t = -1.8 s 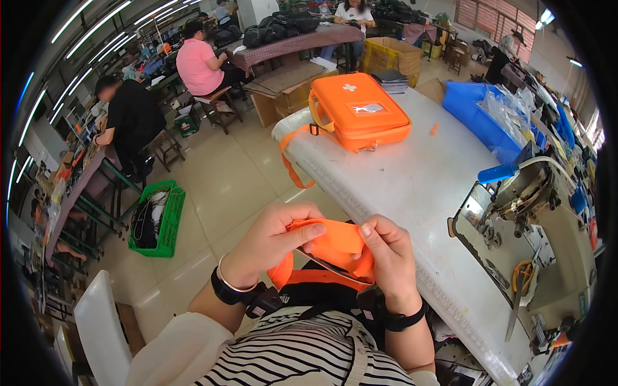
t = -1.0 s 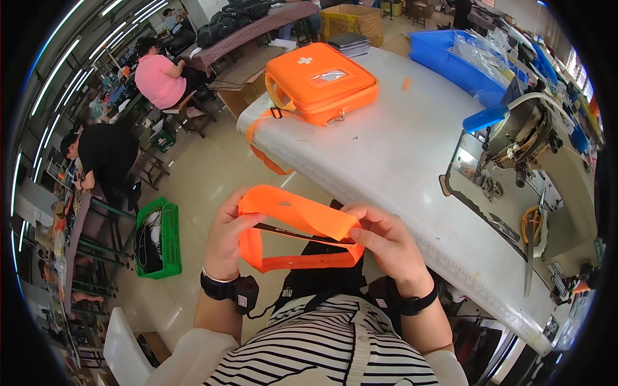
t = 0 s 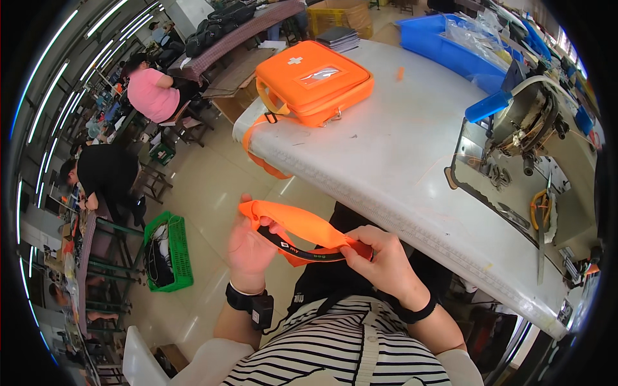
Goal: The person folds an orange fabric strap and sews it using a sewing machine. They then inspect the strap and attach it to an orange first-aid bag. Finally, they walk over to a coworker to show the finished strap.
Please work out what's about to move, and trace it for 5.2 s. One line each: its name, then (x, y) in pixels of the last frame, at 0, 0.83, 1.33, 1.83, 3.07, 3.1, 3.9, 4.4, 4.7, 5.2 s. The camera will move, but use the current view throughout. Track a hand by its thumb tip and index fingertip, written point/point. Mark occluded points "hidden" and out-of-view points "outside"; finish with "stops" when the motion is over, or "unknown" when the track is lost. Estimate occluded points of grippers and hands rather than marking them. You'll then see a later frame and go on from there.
orange fabric strap loop with black label: (301, 230) (320, 225) (321, 218) (319, 251) (338, 264) (339, 264) (368, 237) (357, 240) (395, 244) (406, 261)
left hand: (245, 223)/(246, 194) (271, 219)/(274, 205) (267, 216)/(280, 201) (268, 231)/(277, 221) (277, 253)/(289, 241) (276, 253)/(287, 240) (333, 248)/(352, 258) (319, 202)/(333, 184) (375, 217)/(391, 195) (406, 255)/(422, 237)
right hand: (349, 252)/(345, 240) (369, 223)/(363, 215) (380, 221)/(368, 218) (386, 244)/(386, 250) (413, 253)/(410, 265) (412, 254)/(409, 265) (389, 248)/(376, 246) (393, 282)/(390, 280) (401, 301)/(419, 275) (415, 284)/(419, 279)

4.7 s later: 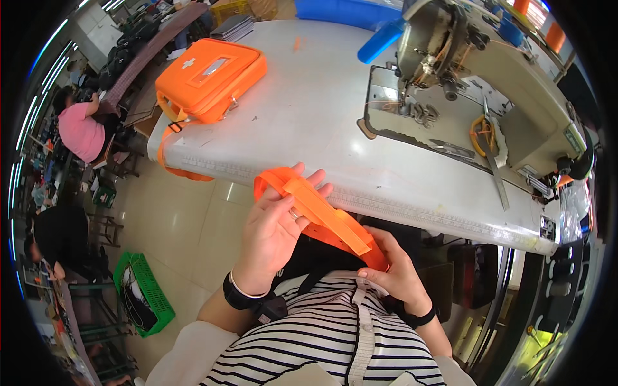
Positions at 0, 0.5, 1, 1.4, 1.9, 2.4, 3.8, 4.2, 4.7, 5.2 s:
orange fabric strap loop with black label: (323, 214) (343, 228) (341, 238) (337, 239) (337, 237) (333, 235) (332, 234) (322, 234) stops
left hand: (288, 194)/(302, 166) (339, 222)/(352, 199) (327, 236)/(344, 209) (328, 231)/(338, 202) (326, 228)/(334, 207) (317, 224)/(324, 194) (307, 231)/(307, 193) (304, 222)/(296, 207) (302, 218)/(295, 207) (298, 219)/(295, 208)
right hand: (355, 270)/(366, 238) (363, 249)/(367, 241) (368, 241)/(363, 242) (347, 258)/(359, 248) (358, 242)/(364, 236) (362, 244)/(361, 233) (365, 242)/(368, 236) (349, 254)/(344, 235) (356, 236)/(344, 250) (356, 241)/(348, 252)

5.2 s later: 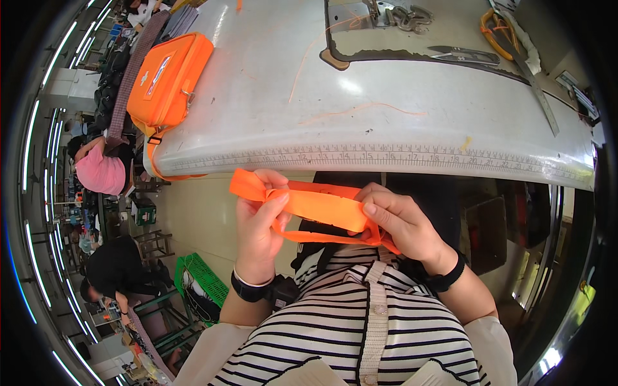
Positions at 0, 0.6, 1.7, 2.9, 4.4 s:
orange fabric strap loop with black label: (317, 207) (461, 242) (454, 276) (190, 327) (177, 350)
left hand: (284, 196)/(279, 183) (436, 213)/(436, 208) (442, 258)/(443, 252) (166, 333)/(166, 329) (165, 365)/(142, 351)
right hand: (365, 206)/(361, 220) (493, 258)/(491, 259) (489, 283)/(473, 286) (214, 308)/(220, 310) (199, 331)/(201, 330)

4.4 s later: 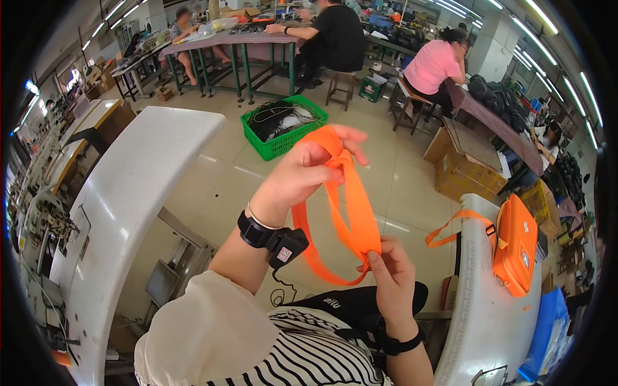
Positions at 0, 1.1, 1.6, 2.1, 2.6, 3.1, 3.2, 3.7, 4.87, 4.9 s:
orange fabric strap loop with black label: (353, 205) (365, 204) (371, 206) (378, 202) (388, 205) (393, 209) (392, 208) (349, 174) (334, 139) (333, 137)
left hand: (340, 174)/(362, 135) (350, 165)/(353, 140) (352, 162)/(355, 135) (344, 154)/(360, 121) (342, 142)/(374, 128) (346, 138)/(364, 137) (343, 135)/(361, 135) (315, 94)/(325, 100) stops
right hand: (370, 253)/(367, 251) (401, 245)/(388, 244) (401, 248)/(390, 246) (378, 260)/(385, 241) (387, 262)/(408, 235) (393, 269)/(397, 262) (392, 268)/(396, 260) (392, 269)/(407, 255) (395, 297)/(398, 298) (395, 296)/(398, 297)

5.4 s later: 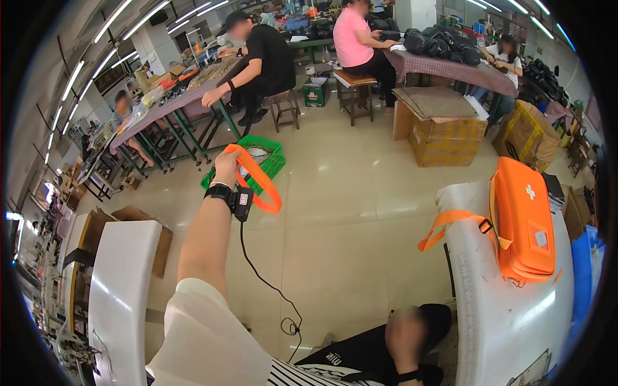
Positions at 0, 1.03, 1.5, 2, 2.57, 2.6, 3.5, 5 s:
orange fabric strap loop with black label: (255, 178) (244, 144) (257, 149) (247, 113) (239, 68) stops
orange first-aid bag: (522, 221) (522, 221) (522, 221) (522, 221) (522, 221) (522, 221) (513, 245) (528, 238)
left hand: (240, 150)/(239, 147) (245, 113)/(247, 106) (243, 109)/(246, 103) (282, 114)/(282, 110) (476, 226)/(486, 222) (477, 228)/(485, 223) (491, 289)/(516, 275) (521, 272)/(533, 259)
right hand: (392, 325)/(396, 325) (389, 319)/(394, 319) (384, 318)/(388, 320) (379, 311)/(382, 315) (385, 314)/(390, 311) (386, 316)/(393, 309) (539, 296)/(552, 271) (554, 287)/(562, 262)

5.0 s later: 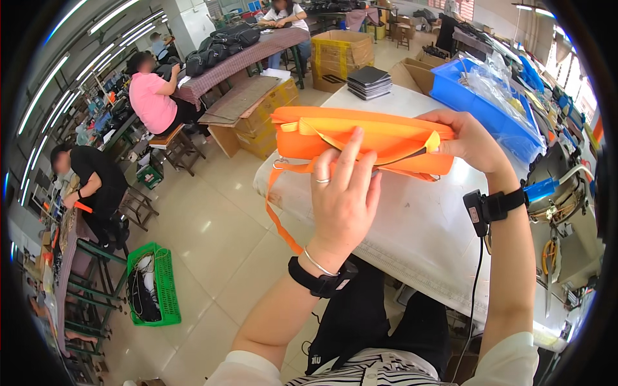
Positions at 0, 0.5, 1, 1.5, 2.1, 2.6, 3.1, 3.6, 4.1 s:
orange first-aid bag: (363, 141) (362, 142) (362, 143) (360, 129) (331, 130) stops
left hand: (374, 176)/(370, 157) (370, 176)/(364, 157) (369, 178)/(367, 164) (355, 177)/(345, 144) (332, 184)/(311, 152) (331, 184)/(316, 157) stops
right hand: (428, 151)/(417, 123) (428, 151)/(415, 124) (428, 152)/(417, 126) (411, 149)/(404, 126) (382, 162)/(382, 142) (348, 218)/(347, 221) (348, 216)/(343, 219) stops

